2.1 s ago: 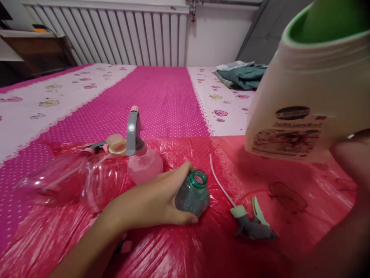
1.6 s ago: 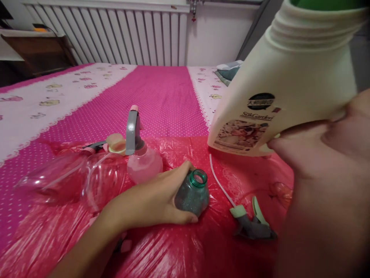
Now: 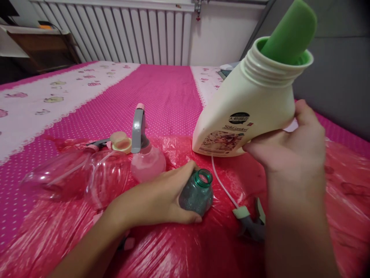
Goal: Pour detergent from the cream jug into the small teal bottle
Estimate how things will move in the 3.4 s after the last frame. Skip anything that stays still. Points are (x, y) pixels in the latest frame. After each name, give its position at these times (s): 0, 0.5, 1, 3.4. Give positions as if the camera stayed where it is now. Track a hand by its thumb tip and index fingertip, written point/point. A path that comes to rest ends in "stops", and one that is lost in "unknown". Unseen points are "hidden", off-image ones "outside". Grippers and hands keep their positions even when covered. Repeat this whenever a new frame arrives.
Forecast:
cream detergent jug with green spout: (249, 108) (245, 111) (259, 106) (261, 107)
right hand: (300, 98)/(271, 92) (288, 98)/(271, 92) (305, 96)/(282, 92) (300, 102)/(281, 100)

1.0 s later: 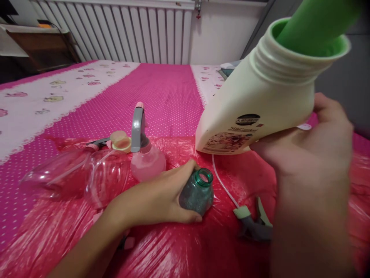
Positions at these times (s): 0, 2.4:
right hand: (310, 93)/(285, 89) (304, 99)/(284, 97)

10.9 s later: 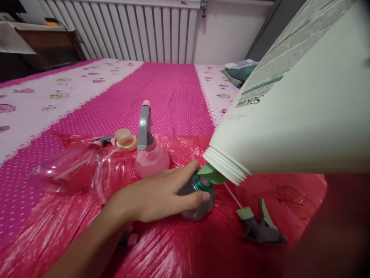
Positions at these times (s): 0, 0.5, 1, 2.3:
cream detergent jug with green spout: hidden hidden (321, 100) (333, 101)
left hand: (212, 198)/(201, 186) (211, 196)/(199, 185) (207, 191)/(204, 166) (190, 191)/(188, 160)

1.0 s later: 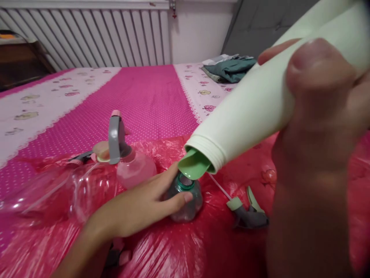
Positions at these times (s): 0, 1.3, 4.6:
cream detergent jug with green spout: (275, 93) (287, 92) hidden
left hand: (193, 194)/(191, 167) (178, 196)/(175, 163) (195, 205)/(183, 190)

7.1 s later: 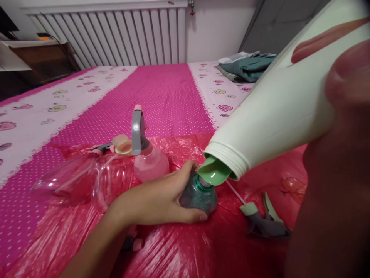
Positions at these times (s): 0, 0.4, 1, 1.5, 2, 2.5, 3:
cream detergent jug with green spout: hidden hidden hidden (289, 100) (281, 97) (275, 95) (263, 97)
left hand: (210, 222)/(199, 176) (209, 222)/(199, 178) (208, 220)/(199, 179) (210, 218)/(201, 174) (211, 216)/(199, 172) (213, 216)/(199, 173) (209, 214)/(197, 167)

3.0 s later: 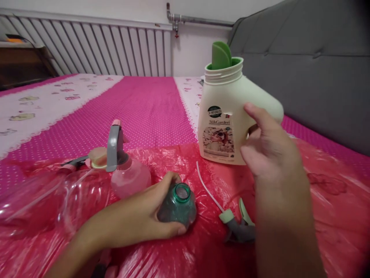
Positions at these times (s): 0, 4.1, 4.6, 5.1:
cream detergent jug with green spout: (231, 116) hidden hidden (226, 124)
left hand: (188, 229)/(179, 179) (185, 230)/(176, 172) (188, 230)/(177, 176) (189, 228)/(177, 177)

